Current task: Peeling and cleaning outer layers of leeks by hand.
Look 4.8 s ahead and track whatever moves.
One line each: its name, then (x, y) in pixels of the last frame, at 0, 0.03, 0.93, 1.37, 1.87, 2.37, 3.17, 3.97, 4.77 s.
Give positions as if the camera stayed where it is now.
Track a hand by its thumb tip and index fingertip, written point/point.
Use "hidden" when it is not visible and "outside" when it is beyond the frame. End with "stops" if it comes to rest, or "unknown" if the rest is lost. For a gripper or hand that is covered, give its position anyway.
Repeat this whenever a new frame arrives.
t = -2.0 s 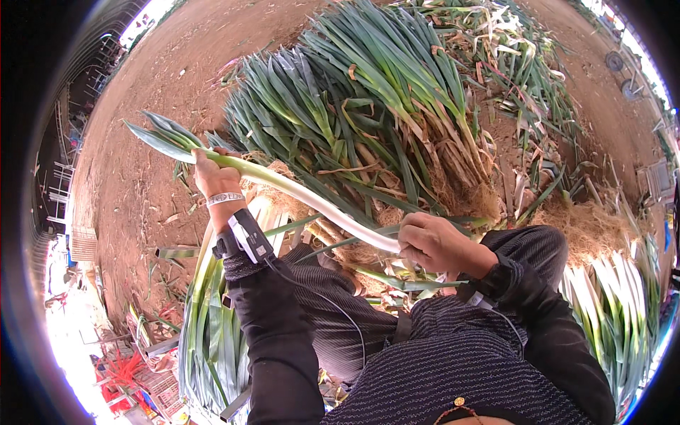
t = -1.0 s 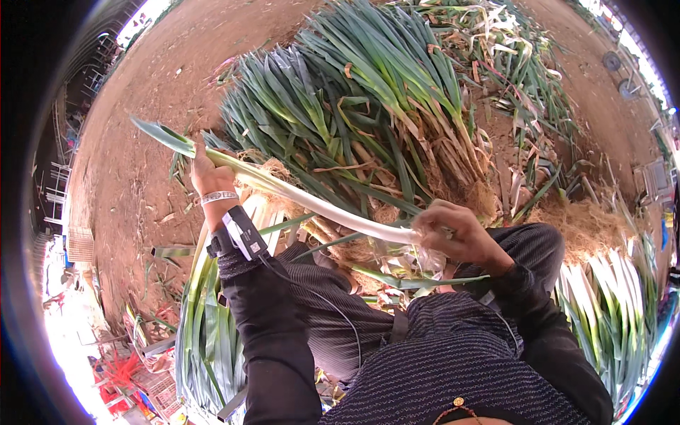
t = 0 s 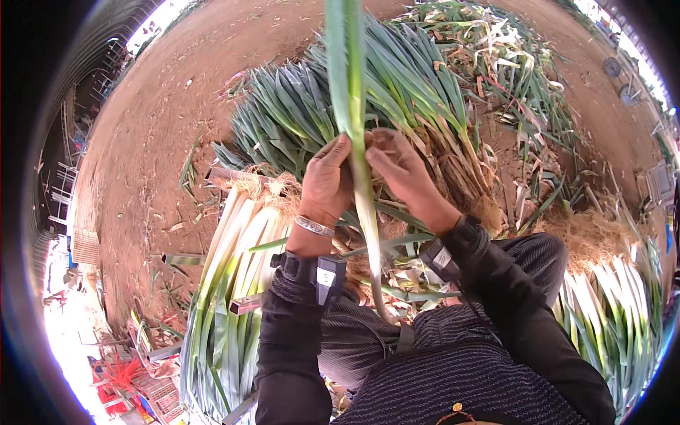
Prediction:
trimmed leek with curved white stalk: (360, 175) (364, 176) (385, 186) (411, 183) (398, 192) (388, 186) (297, 186) (274, 180) (281, 180)
long pointed green leek leaf: (337, 69) (345, 70) (373, 76) (395, 88) (392, 85) (308, 101) (248, 148) (201, 168) (223, 174)
left hand: (341, 133)/(358, 128) (345, 135)/(361, 131) (382, 153)/(378, 146) (377, 179)/(377, 163) (382, 145)/(374, 141) (385, 150)/(383, 144) (221, 120)/(239, 119) (156, 163)/(169, 155) (174, 157)/(190, 151)
right hand: (364, 156)/(367, 136) (368, 151)/(369, 134) (396, 143)/(380, 148) (414, 136)/(396, 142) (396, 165)/(383, 160) (407, 182)/(400, 184) (424, 281)/(428, 275) (433, 241)/(436, 219) (418, 238)/(417, 221)

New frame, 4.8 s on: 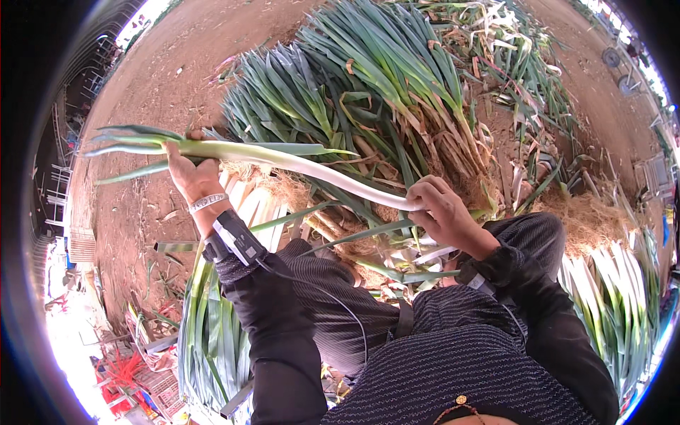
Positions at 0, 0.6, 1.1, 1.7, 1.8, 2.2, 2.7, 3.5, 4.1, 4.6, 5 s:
trimmed leek with curved white stalk: (271, 157) (271, 156) (270, 167) (277, 160) (274, 157) (284, 142) (280, 135) (307, 124) (313, 115) (308, 128) (306, 125)
long pointed green leek leaf: (212, 155) (234, 131) (212, 149) (215, 152) (216, 153) (230, 150) (231, 147) (233, 141) stops
left hand: (163, 141)/(180, 134) (195, 106)/(210, 97) (187, 123)/(202, 123) (190, 124)/(201, 130) (194, 122)/(204, 128) (212, 117)/(218, 123) (210, 120)/(217, 122) (221, 116)/(228, 115) (235, 107)/(237, 107) (237, 111)/(237, 113) (243, 104)/(236, 109)
right hand: (413, 215)/(413, 198) (390, 247)/(397, 229) (394, 238)/(400, 228) (404, 202)/(407, 179) (402, 197)/(407, 178) (420, 165)/(425, 158) (485, 137)/(489, 130) (425, 154)/(434, 147) (432, 164)/(439, 158) (449, 163)/(456, 157) (466, 161)/(460, 146)

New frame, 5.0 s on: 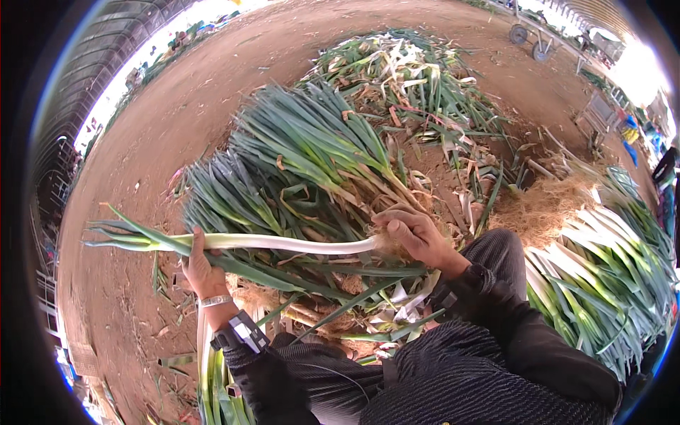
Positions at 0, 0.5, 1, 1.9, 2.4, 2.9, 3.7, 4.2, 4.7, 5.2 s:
trimmed leek with curved white stalk: (250, 241) (248, 247) (247, 245) (293, 213) (304, 167) (250, 207) (201, 377) (208, 351) stops
long pointed green leek leaf: (202, 256) (207, 256) (207, 251) (262, 209) (289, 205) (317, 263) stops
left hand: (197, 229)/(193, 234) (198, 229)/(193, 234) (206, 223)/(198, 230) (273, 210)/(276, 211) (276, 211)/(275, 201) (249, 218)/(248, 204) (190, 401)/(191, 397) (154, 352)/(155, 346) (236, 240)/(240, 236) (250, 237)/(253, 235)
right hand: (389, 227)/(381, 215) (382, 265)/(378, 248) (385, 269)/(386, 261) (341, 260)/(337, 240) (359, 252)/(345, 246) (360, 273)/(351, 250) (381, 276)/(377, 269) (386, 276)/(380, 254) (367, 254)/(363, 244) (369, 235)/(373, 225)

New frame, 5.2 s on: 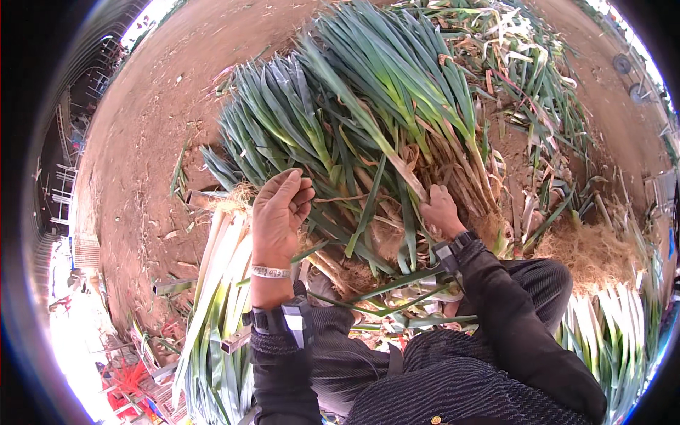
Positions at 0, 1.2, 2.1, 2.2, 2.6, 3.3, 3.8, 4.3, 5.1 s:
leek with long spreading leaves: (380, 140) (343, 170) (331, 178) (325, 179) (299, 180) (366, 204) (373, 209) (362, 204) (331, 178)
dry tan leek leaf: hidden (327, 124) (334, 152) (344, 153) hidden hidden hidden hidden hidden
bent green leek leaf: hidden (286, 146) (284, 151) (277, 151) (240, 147) (342, 167) (359, 184) (399, 209) (419, 295)
left hand: (294, 174)/(298, 171) (328, 158)/(328, 154) (322, 150)/(321, 134) (317, 147)/(314, 131) (299, 144)/(291, 132) (355, 184)/(345, 151) (373, 178)/(371, 168) (371, 174)/(368, 171) (320, 151)/(320, 147)
right hand: (426, 201)/(435, 191) (405, 298)/(401, 259) (369, 224)/(368, 209) (374, 229)/(371, 219) (431, 315)/(427, 310) (381, 232)/(381, 209) (387, 237)/(386, 219) (468, 308)/(464, 284) (375, 255)/(382, 242)

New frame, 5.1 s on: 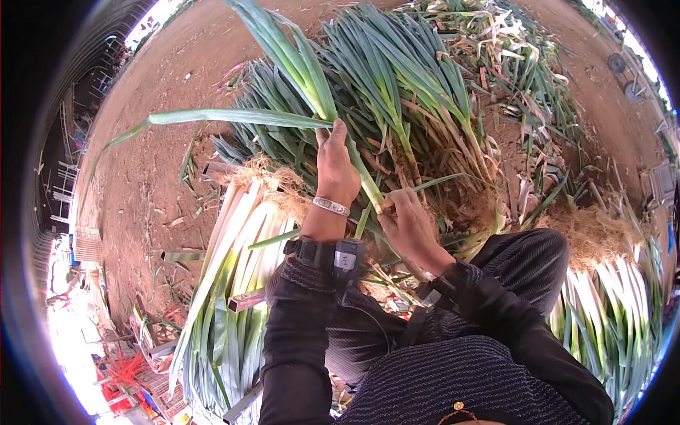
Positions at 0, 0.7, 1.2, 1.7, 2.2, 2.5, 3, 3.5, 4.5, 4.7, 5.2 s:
leek with long spreading leaves: (345, 143) (350, 146) (337, 158) (314, 151) (284, 147) (305, 147) (338, 148) (332, 154) (338, 144) (352, 146) (375, 165)
left hand: (336, 120)/(336, 119) (346, 120)/(333, 121) (329, 121)/(303, 126) (299, 112)/(279, 121) (264, 105)/(254, 114) (282, 102)/(276, 108) (332, 116)/(320, 111) (321, 106)/(330, 112) (312, 104)/(323, 105) (362, 131)/(361, 132) (364, 129)/(374, 130)
right hand: (383, 216)/(390, 203) (400, 200)/(404, 196) (390, 217)/(394, 212) (390, 238)/(390, 231) (437, 243)/(437, 233) (383, 234)/(381, 201) (350, 182)/(357, 158) (374, 244)/(361, 226) (369, 193)/(371, 163) (367, 182)/(371, 152) (391, 190)/(390, 175)

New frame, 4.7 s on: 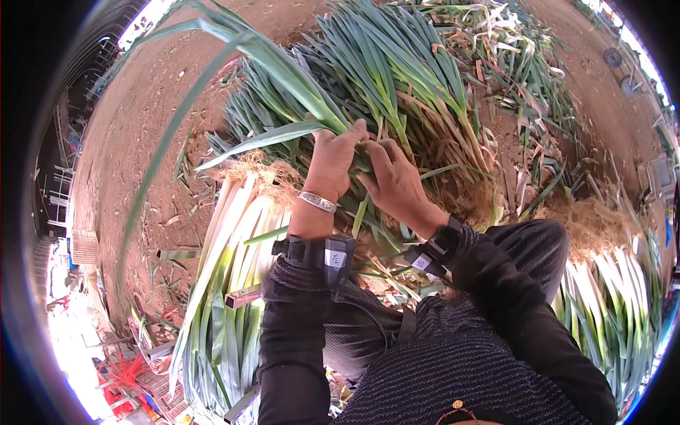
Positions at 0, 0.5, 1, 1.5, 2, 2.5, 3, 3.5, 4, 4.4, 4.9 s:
leek with long spreading leaves: (348, 136) (372, 155) (372, 163) (375, 163) (372, 158) (358, 144) (350, 146) (349, 147) (340, 148) (324, 147) (334, 147)
broad straight green leek leaf: hidden (380, 88) (378, 114) (400, 191) (425, 159) stops
left hand: (359, 121)/(357, 123) (361, 119)/(370, 121) (371, 128)/(370, 123) (393, 137)/(387, 140) (361, 129)/(371, 141) (343, 119)/(345, 122) (335, 119)/(336, 119) (332, 121)/(332, 123) (319, 118)/(314, 126) (298, 108)/(293, 115) (310, 104)/(306, 112)
right hand: (365, 173)/(369, 142) (389, 180)/(387, 166) (389, 206)/(389, 189) (425, 289)/(416, 270) (462, 224)/(463, 201) (416, 238)/(423, 223) (416, 217)/(421, 201) (424, 193)/(426, 186) (415, 194)/(419, 187) (397, 232)/(401, 227) (373, 194)/(375, 165)

